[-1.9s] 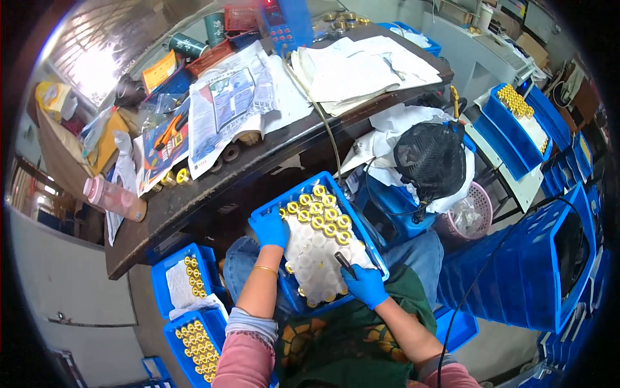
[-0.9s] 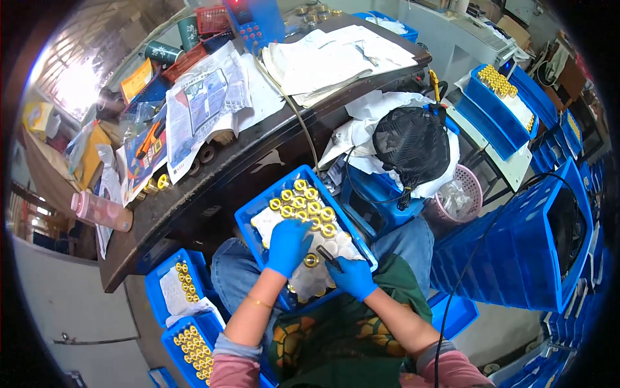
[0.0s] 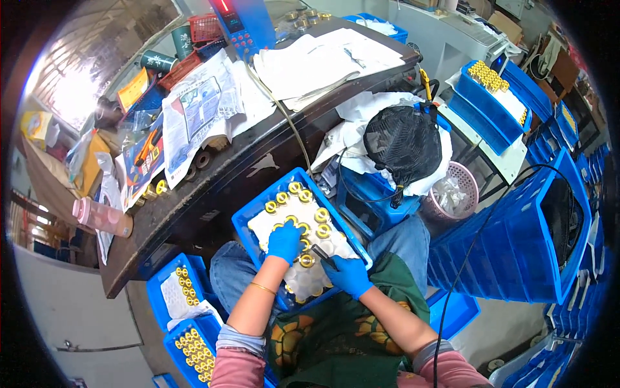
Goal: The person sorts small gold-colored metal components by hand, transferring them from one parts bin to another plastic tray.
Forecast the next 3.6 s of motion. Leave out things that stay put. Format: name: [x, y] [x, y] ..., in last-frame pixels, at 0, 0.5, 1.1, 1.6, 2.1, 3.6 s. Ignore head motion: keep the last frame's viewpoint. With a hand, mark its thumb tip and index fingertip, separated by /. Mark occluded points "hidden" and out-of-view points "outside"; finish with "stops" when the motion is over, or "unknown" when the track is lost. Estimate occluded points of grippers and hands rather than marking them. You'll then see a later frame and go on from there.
metal gauge probe: [322, 255] [324, 256] [321, 256] [320, 256] [317, 257] [290, 271]
left hand: [303, 243]/[305, 231] [322, 228]/[319, 221] [291, 214]/[283, 201] [288, 234]/[289, 223] [307, 208]/[303, 200] [286, 273]/[277, 251]
right hand: [324, 264]/[331, 265] [325, 264]/[330, 263] [324, 266]/[331, 268] [323, 265]/[331, 268] [322, 267]/[331, 270] [296, 284]/[302, 298]

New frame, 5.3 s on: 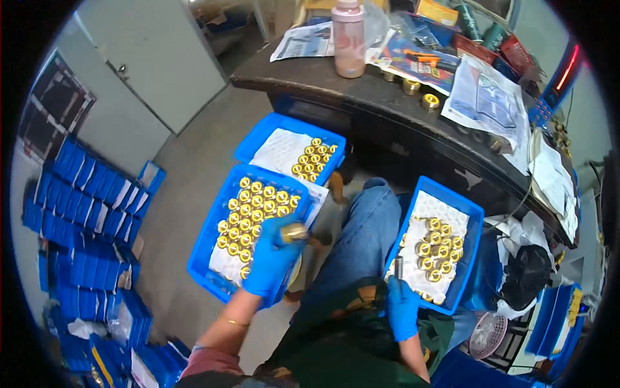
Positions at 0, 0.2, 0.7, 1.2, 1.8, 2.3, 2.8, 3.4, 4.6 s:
metal gauge probe: [399, 268] [406, 268] [416, 272] [430, 281] [443, 286] [437, 285] [420, 280] [417, 285] [380, 287]
brass ring: [293, 233] [223, 261] [233, 265] [233, 248] stops
brass ring: hidden hidden hidden [423, 247] [423, 247] [435, 248] [423, 263] [425, 272] [340, 236]
left hand: [305, 242]/[296, 216] [233, 261]/[222, 229] [246, 268]/[229, 241] outside [463, 344]/[485, 330] [435, 259]/[442, 242] [425, 268]/[429, 258] [420, 284]/[434, 271] [339, 249]/[338, 222]
right hand: [388, 283]/[385, 291] [399, 280]/[392, 290] [408, 283]/[400, 294] [422, 290]/[411, 301] [430, 294]/[418, 304] [432, 295]/[416, 305] [411, 289]/[399, 292] [408, 294]/[395, 307] [373, 298]/[371, 308]

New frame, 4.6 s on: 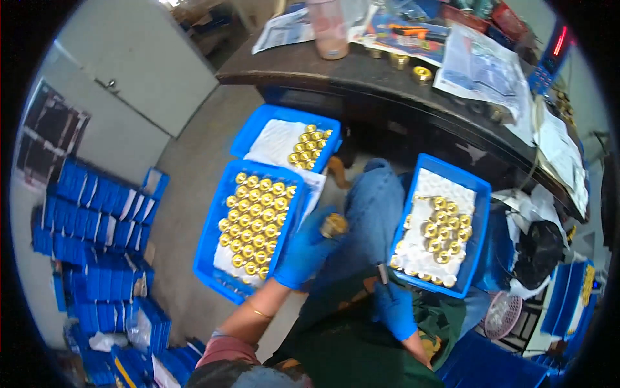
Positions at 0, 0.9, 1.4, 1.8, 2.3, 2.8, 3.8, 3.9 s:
metal gauge probe: [384, 275] [393, 267] [420, 272] [428, 265] [425, 276] [429, 270] [377, 278] [378, 275]
brass ring: [334, 226] [225, 256] stops
brass ring: hidden [430, 228] [433, 229] [437, 248] [431, 263] [433, 258] [330, 219] [311, 219]
left hand: [337, 239]/[333, 212] [362, 231]/[370, 214] [426, 233]/[438, 214] [439, 259]/[446, 241] [430, 271]/[440, 253] [421, 260]/[428, 245] [340, 233]/[331, 211] [323, 227]/[313, 205]
right hand: [377, 286]/[376, 296] [389, 280]/[383, 287] [412, 284]/[403, 300] [421, 274]/[409, 289] [420, 280]/[406, 294] [418, 278]/[404, 294] [373, 291]/[374, 297] [374, 291]/[375, 296]

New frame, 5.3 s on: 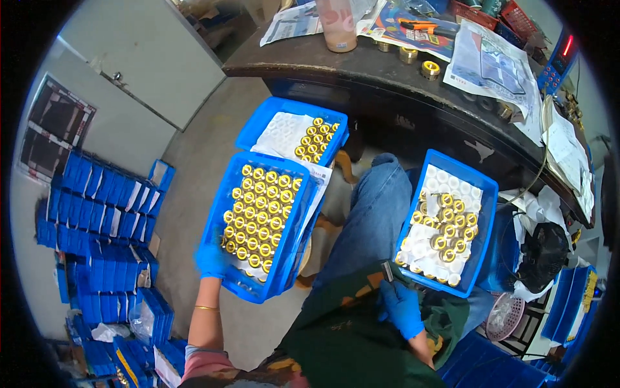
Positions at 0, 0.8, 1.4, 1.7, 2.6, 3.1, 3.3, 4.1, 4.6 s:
metal gauge probe: [387, 272] [419, 281] [429, 263] [432, 267] [420, 265] [409, 259] [405, 262] [423, 280] [433, 259]
brass ring: hidden [446, 230] [438, 251] [446, 255] [423, 251] [252, 261] [258, 274] stops
brass ring: hidden hidden hidden hidden hidden hidden hidden [446, 231] [441, 248]
left hand: [224, 248]/[215, 227] [436, 252]/[449, 232] [436, 258]/[445, 246] [437, 267]/[441, 252] [415, 264]/[418, 236] [263, 269]/[253, 231] [266, 270]/[252, 237] [446, 243]/[440, 232] [433, 248]/[439, 247]
right hand: [380, 288]/[379, 295] [411, 292]/[401, 304] [419, 274]/[408, 281] [420, 275]/[420, 277] [402, 276]/[402, 274] [400, 273]/[395, 285] [399, 275]/[393, 286] [414, 290]/[403, 295] [425, 273]/[407, 288]

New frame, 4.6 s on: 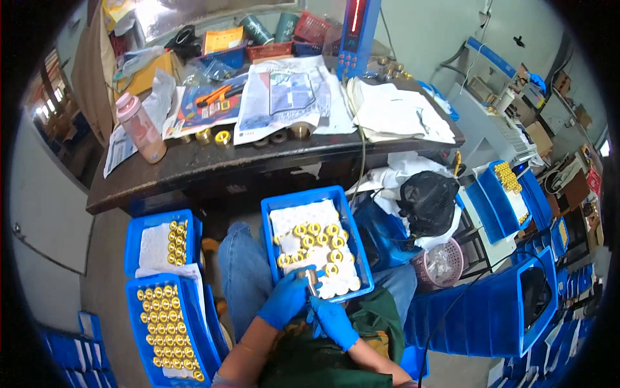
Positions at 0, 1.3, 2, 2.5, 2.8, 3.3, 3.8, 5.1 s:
metal gauge probe: [312, 285] [289, 305] [294, 301] [296, 305] [314, 306] [315, 282] [309, 294] [290, 308]
brass ring: [306, 275] [273, 292] [188, 374] stops
brass ring: hidden hidden hidden hidden [311, 242] [308, 268] [303, 278] [197, 298]
left hand: [306, 277]/[315, 272] [282, 300]/[270, 278] [191, 368]/[163, 345] [279, 283]/[275, 260] [316, 249]/[308, 244] [310, 272]/[315, 256] [316, 282]/[319, 271] [206, 307]/[194, 287]
right hand: [313, 300]/[309, 319] [289, 321]/[290, 317] [297, 313]/[301, 323] [299, 318]/[300, 323] [314, 316]/[311, 325] [312, 292]/[306, 305] [306, 302]/[305, 312] [292, 319]/[296, 330]

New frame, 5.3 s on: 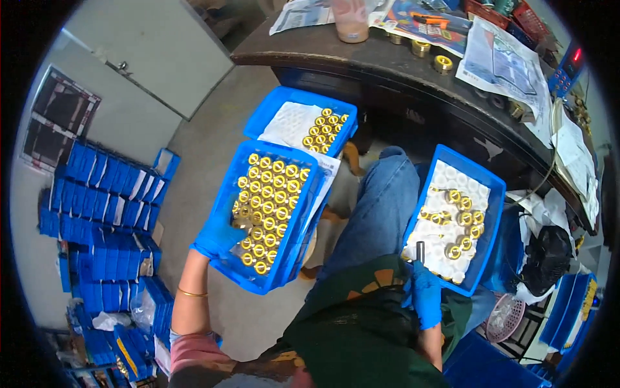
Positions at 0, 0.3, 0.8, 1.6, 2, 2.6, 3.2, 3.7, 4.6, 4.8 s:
metal gauge probe: [420, 252] [417, 253] [431, 266] [429, 263] [424, 257] [410, 260] [432, 256] [455, 254] [427, 248] [439, 250]
brass ring: [241, 226] [221, 229] hidden hidden hidden hidden hidden hidden hidden hidden
brass ring: [453, 251] [453, 251] [453, 251] [434, 247] [434, 241] [416, 240] [223, 232] hidden hidden hidden
left hand: [249, 228]/[243, 197] [228, 221]/[242, 222] [433, 256]/[450, 235] [441, 260]/[447, 244] [442, 250]/[446, 236] [419, 250]/[421, 222] [221, 241]/[211, 211] [277, 205]/[278, 174] [543, 211]/[531, 204] [539, 206]/[532, 206]
right hand: [418, 264]/[405, 275] [415, 265]/[404, 276] [426, 278]/[412, 289] [419, 269]/[422, 275] [418, 265]/[420, 268] [404, 263]/[399, 269] [427, 267]/[419, 277] [445, 263]/[437, 268] [419, 258]/[424, 258] [432, 259]/[432, 263]

